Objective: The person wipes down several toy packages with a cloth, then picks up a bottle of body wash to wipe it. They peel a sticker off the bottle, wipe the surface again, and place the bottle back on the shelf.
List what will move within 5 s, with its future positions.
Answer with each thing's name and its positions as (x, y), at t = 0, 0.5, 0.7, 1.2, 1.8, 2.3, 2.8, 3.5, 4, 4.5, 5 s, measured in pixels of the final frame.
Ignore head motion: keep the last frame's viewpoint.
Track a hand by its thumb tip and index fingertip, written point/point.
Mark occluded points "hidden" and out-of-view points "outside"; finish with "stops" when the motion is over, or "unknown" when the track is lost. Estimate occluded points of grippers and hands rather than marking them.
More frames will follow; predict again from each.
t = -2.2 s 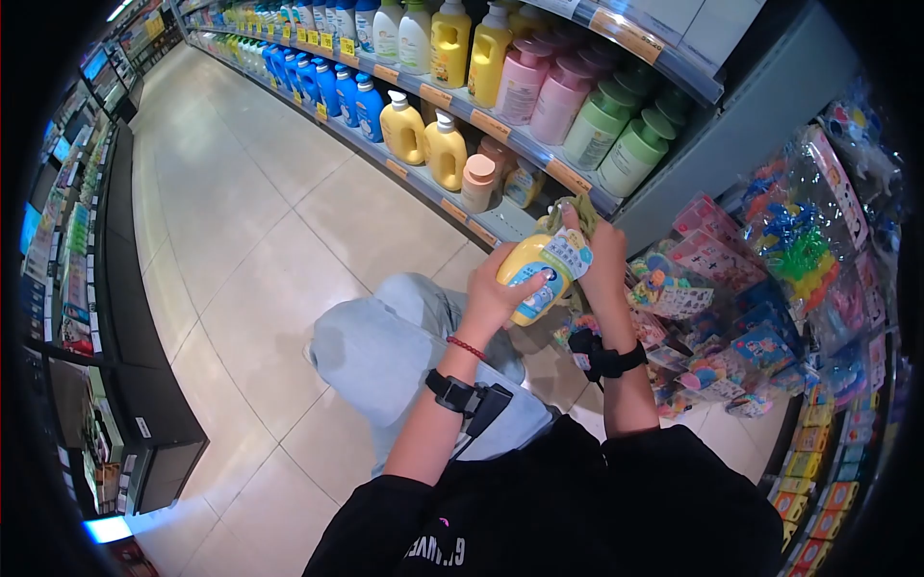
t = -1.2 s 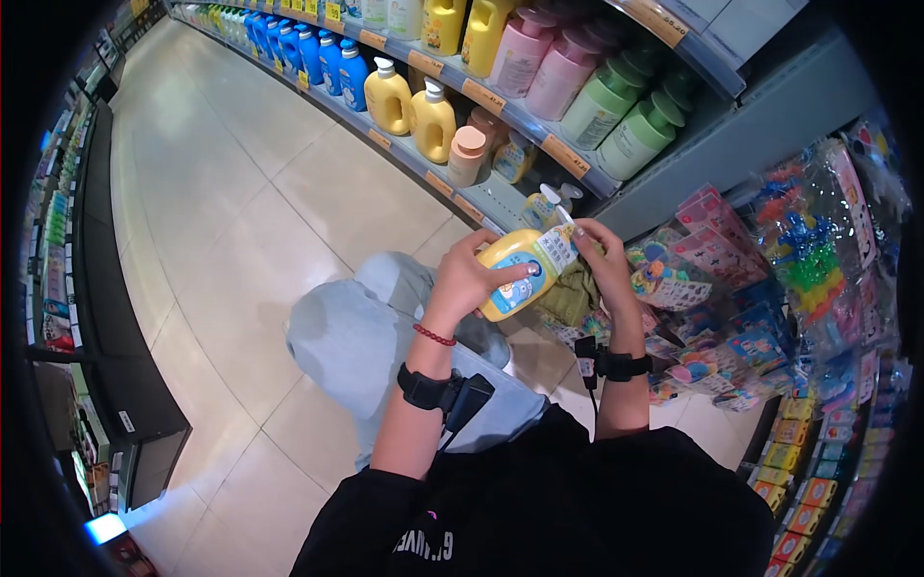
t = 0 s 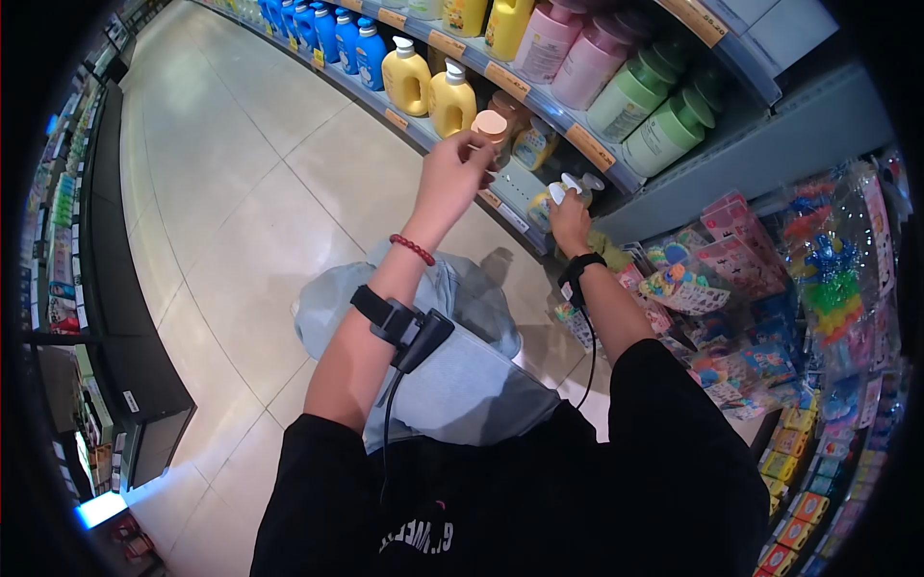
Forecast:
yellow pump bottle with blue label: (546, 206) (567, 228) stops
yellow pump bottle with blue label: (533, 144) (533, 144) (533, 144) (525, 152) (509, 163) (526, 238) (528, 239) (512, 224) (520, 223) (494, 243) (506, 237)
olive green cloth: (603, 252) (587, 230) (514, 211) (530, 178) (528, 182) (611, 254) (605, 253) (571, 272) (679, 205) (514, 149) (562, 176)
left hand: (489, 152)/(494, 158) (438, 143)/(451, 148) (448, 140)/(455, 145) (441, 135)/(446, 142) (443, 140)/(445, 151) (497, 173)/(527, 210) (520, 241)/(551, 226) (485, 204)/(532, 202) (507, 240)/(548, 214) (458, 188)/(555, 228) (476, 183)/(535, 197)
right hand: (550, 201)/(569, 195) (529, 179)/(555, 164) (513, 147)/(534, 142) (521, 133)/(537, 124) (512, 155)/(524, 141) (583, 215)/(589, 183) (593, 197)/(601, 175) (553, 262)/(556, 251) (740, 166)/(716, 160) (538, 142)/(511, 124) (581, 177)/(570, 152)

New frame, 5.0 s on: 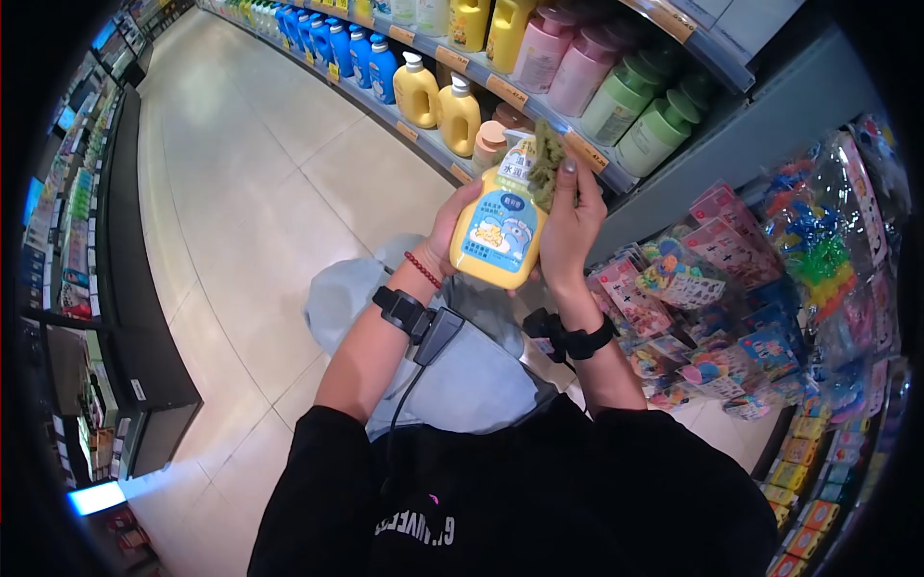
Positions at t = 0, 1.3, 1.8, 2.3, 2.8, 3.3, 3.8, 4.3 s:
yellow pump bottle with blue label: (501, 228) (478, 186) (447, 185) (460, 175) (486, 189) (485, 201) (499, 185) (502, 170)
olive green cloth: (546, 164) (499, 174) (459, 173) (492, 179) (491, 267) (511, 279) (529, 230) (522, 209)
left hand: (470, 174)/(526, 189) (438, 158)/(487, 156) (410, 161)/(462, 153) (446, 163)/(469, 156) (484, 194)/(497, 174) (495, 199)/(495, 176) (500, 210)/(485, 164) (495, 212)/(483, 155)
right hand: (561, 164)/(553, 145) (477, 228)/(468, 177) (445, 223)/(437, 186) (456, 226)/(482, 168) (467, 234)/(501, 205) (549, 198)/(526, 208) (531, 147)/(522, 166) (510, 142)/(516, 155)

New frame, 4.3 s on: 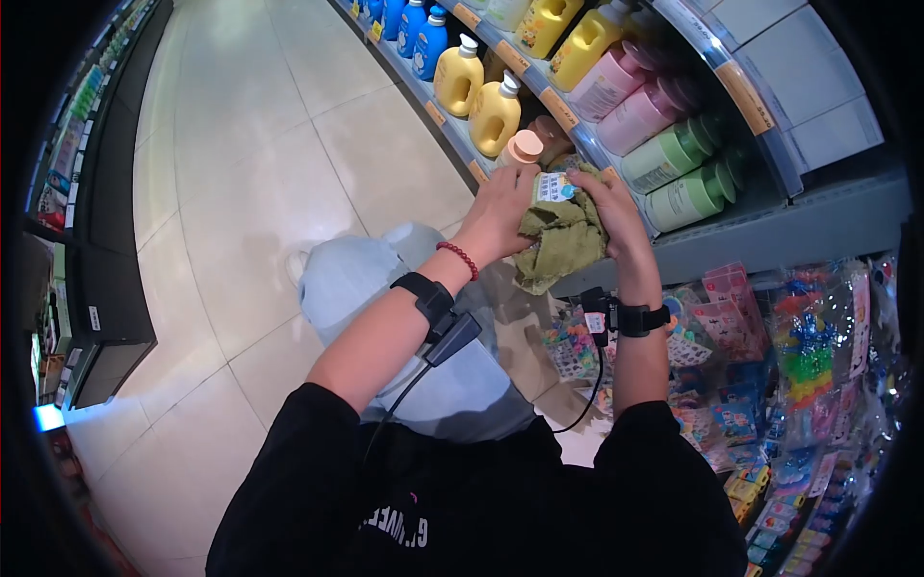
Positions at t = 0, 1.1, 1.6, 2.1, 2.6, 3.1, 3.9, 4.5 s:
yellow pump bottle with blue label: (546, 192) (528, 192) stops
yellow pump bottle with blue label: (567, 169) (567, 169) (567, 169) (567, 169) (566, 177) (565, 198) (586, 199) (560, 315)
olive green cloth: (560, 239) (546, 217) (492, 228) (500, 228) (507, 228) (496, 227) (490, 212) (568, 234)
left hand: (529, 232)/(537, 173) (506, 155)/(487, 142) (505, 209)/(489, 203) (491, 209)/(486, 211) (492, 214)/(493, 217) (493, 219)/(486, 216) (496, 199)/(483, 189) (576, 244)/(577, 229)
right hand: (571, 171)/(568, 183) (533, 178)/(548, 169) (524, 164)/(527, 175) (564, 160)/(580, 152) (556, 166)/(574, 162) (574, 186)/(581, 201) (604, 208)/(598, 216) (624, 290)/(624, 280)

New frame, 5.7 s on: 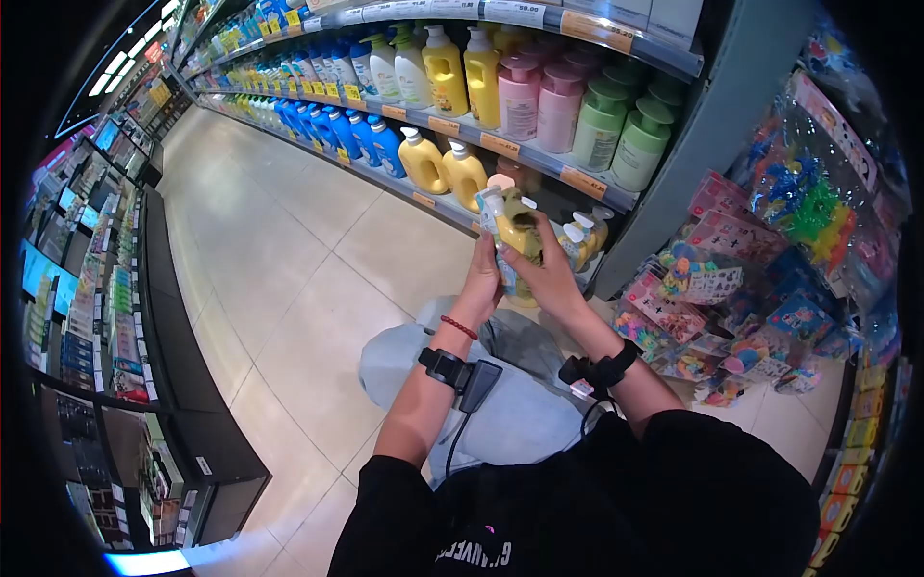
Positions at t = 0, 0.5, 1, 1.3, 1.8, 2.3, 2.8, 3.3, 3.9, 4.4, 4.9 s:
yellow pump bottle with blue label: (510, 248) (470, 247) (512, 275) (525, 292) (532, 295) (508, 260) (465, 237) (456, 230) (473, 229) (482, 229) (498, 237)
olive green cloth: (520, 231) (496, 226) (493, 202) (524, 233) (545, 207) (591, 177) (467, 278) (477, 274) (492, 290) (545, 275) (535, 291)
left hand: (485, 230)/(509, 229) (434, 233)/(490, 216) (499, 268)/(533, 256) (528, 299)/(552, 276) (531, 311)/(559, 276) (500, 266)/(533, 240) (442, 232)/(477, 212) (431, 227)/(474, 206) (498, 237)/(477, 212) (505, 252)/(461, 207) (509, 267)/(489, 206)
right hand: (506, 246)/(517, 214) (494, 277)/(485, 242) (494, 215)/(488, 186) (507, 216)/(517, 221) (559, 179)/(542, 190) (673, 145)/(647, 152) (466, 251)/(461, 215) (492, 224)/(491, 204) (509, 238)/(491, 244) (557, 244)/(539, 236) (532, 225)/(540, 231)

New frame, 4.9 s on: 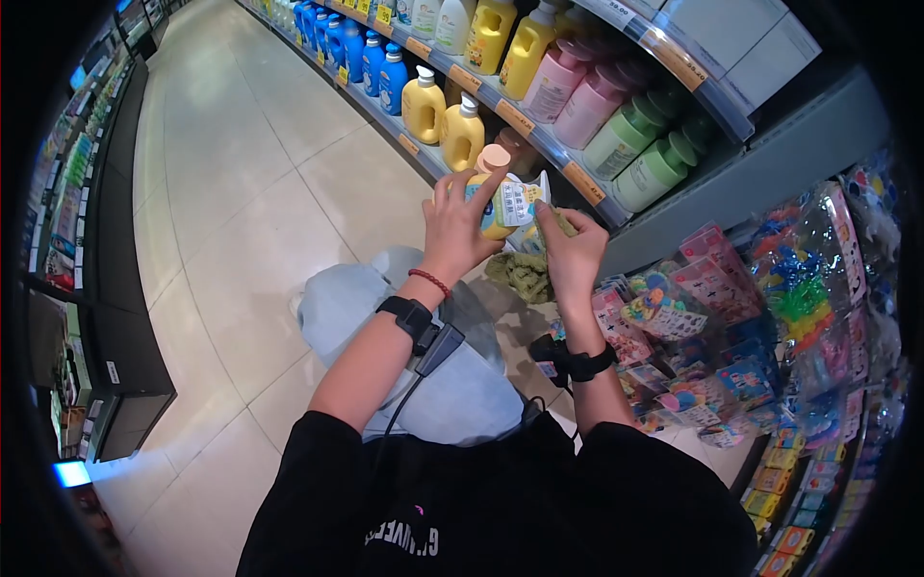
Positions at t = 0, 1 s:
olive green cloth: (521, 273) (559, 269)
right hand: (542, 206)/(545, 214) (571, 198)/(570, 215)

